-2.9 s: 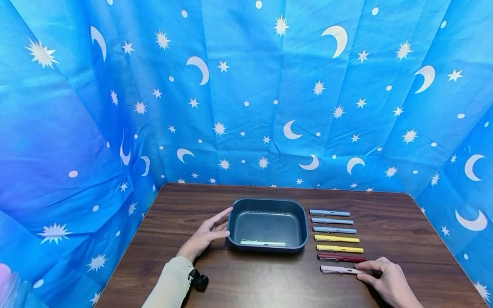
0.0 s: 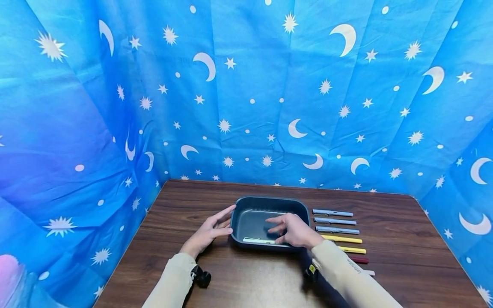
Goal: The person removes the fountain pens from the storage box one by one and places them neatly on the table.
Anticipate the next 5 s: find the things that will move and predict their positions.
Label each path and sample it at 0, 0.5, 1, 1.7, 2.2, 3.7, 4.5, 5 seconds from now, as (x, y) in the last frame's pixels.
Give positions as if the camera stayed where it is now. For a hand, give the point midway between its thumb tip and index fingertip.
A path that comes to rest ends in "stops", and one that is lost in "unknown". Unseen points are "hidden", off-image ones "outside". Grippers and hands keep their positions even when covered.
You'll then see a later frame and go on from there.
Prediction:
pale green fountain pen: (266, 241) (266, 241) (266, 241) (268, 241) (269, 239) (279, 222) (293, 224) (311, 231)
right hand: (260, 229) (266, 232) (267, 230) (266, 231) (264, 231) (273, 219) (288, 223) (305, 229)

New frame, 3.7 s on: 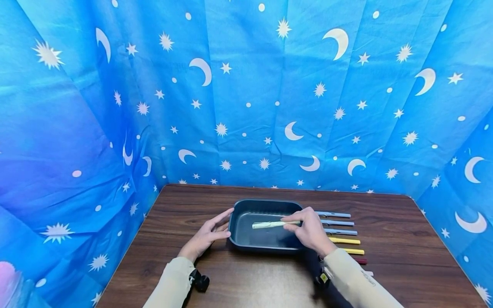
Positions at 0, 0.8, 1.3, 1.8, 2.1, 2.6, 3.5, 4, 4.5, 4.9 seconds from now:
pale green fountain pen: (277, 224) (291, 226) (308, 232) (326, 239) (336, 249) (345, 265) (350, 283) stops
right hand: (271, 221) (286, 225) (302, 230) (320, 237) (329, 245) (339, 262) (345, 277) (346, 283) stops

